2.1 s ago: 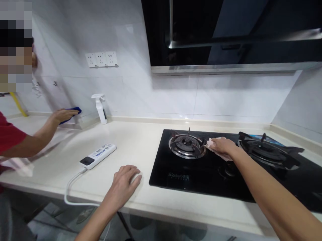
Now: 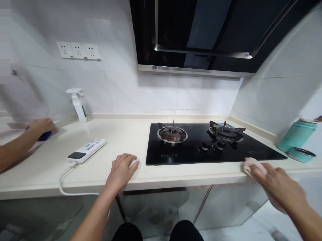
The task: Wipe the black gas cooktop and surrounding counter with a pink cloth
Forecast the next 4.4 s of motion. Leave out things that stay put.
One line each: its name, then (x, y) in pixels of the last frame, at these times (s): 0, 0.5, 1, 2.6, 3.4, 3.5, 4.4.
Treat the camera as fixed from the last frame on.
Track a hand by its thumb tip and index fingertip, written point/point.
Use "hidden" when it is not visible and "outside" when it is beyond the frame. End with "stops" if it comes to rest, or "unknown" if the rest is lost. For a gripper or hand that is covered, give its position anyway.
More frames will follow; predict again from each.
pink cloth: (246, 157) (289, 160) (251, 145) hidden (157, 185) (162, 181) (220, 178)

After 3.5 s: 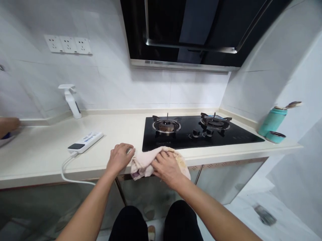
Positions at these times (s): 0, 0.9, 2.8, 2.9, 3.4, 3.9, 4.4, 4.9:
pink cloth: (157, 164) (208, 160) (149, 197) (142, 188) (143, 170) (154, 166) (85, 176) (117, 170)
left hand: (133, 149)/(133, 149) (136, 150)/(135, 148) (139, 188)/(134, 196) (133, 170)/(130, 173) (156, 178)/(152, 157) (167, 176)/(163, 157) (93, 183)/(91, 165) (127, 180)/(125, 160)
right hand: (153, 171)/(152, 160) (211, 162)/(203, 151) (162, 165)/(169, 166) (161, 155)/(166, 155) (173, 146)/(174, 145) (174, 148)/(176, 146) (173, 149)/(175, 147) (175, 144)/(174, 144)

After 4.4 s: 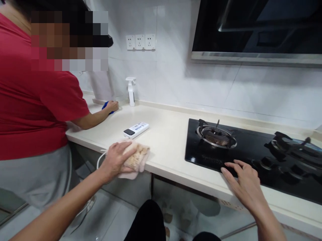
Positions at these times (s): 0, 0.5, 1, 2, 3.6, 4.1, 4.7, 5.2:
pink cloth: (132, 159) (157, 166) (222, 183) (262, 196) hidden hidden (197, 197) (173, 191)
left hand: (136, 168)/(137, 151) (164, 180)/(165, 159) (243, 198)/(242, 183) (183, 156)/(179, 151) unknown
right hand: (224, 170)/(225, 165) (233, 166)/(228, 163) (271, 204)/(258, 193) (253, 197)/(251, 187) unknown

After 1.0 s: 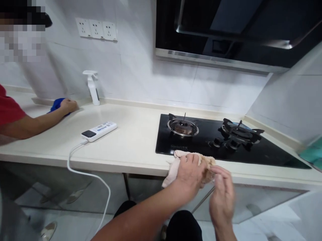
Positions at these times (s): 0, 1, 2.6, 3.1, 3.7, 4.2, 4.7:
pink cloth: (187, 168) (213, 169) hidden hidden (170, 187) (149, 188) (192, 191)
left hand: (202, 175)/(201, 163) (153, 152)/(150, 148) unknown
right hand: (214, 173)/(208, 168) (207, 172)/(206, 165) unknown

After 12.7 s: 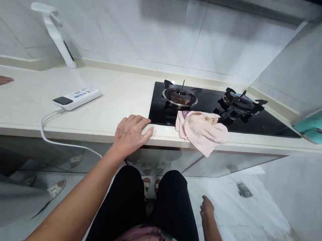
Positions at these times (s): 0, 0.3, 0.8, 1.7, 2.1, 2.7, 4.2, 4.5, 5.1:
pink cloth: (201, 131) (201, 131) (201, 131) (160, 131) (194, 116) (191, 114) (261, 129) (249, 128) (240, 132)
left hand: (150, 127)/(150, 122) (150, 126)/(150, 122) (149, 127)/(148, 122) (143, 124)/(145, 121) stops
right hand: (204, 187)/(201, 187) (197, 178)/(197, 178) (238, 144)/(233, 135) (177, 126)/(172, 122) (203, 109)/(204, 107) (182, 110)/(188, 102) (253, 121)/(256, 118) (246, 121)/(245, 116) (232, 123)/(238, 121)

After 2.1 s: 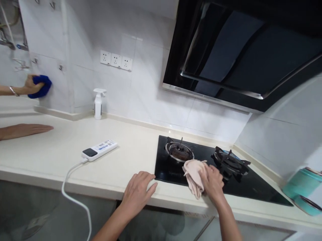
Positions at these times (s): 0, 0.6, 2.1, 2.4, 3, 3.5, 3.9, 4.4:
pink cloth: (197, 176) (194, 172) (261, 196) (250, 193) (242, 198) (167, 183) (162, 185) (177, 177)
left hand: (154, 183)/(155, 180) (154, 183)/(155, 181) (156, 182)/(156, 178) (157, 180)/(156, 177) (156, 181)/(157, 179) (151, 177)/(152, 169) (176, 189)/(170, 170) (195, 186)/(189, 171)
right hand: (204, 170)/(204, 167) (186, 168)/(190, 159) (250, 185)/(253, 181) (244, 184)/(243, 178) (232, 186)/(237, 183) (158, 173)/(159, 164) (203, 175)/(199, 173) (202, 183)/(200, 179)

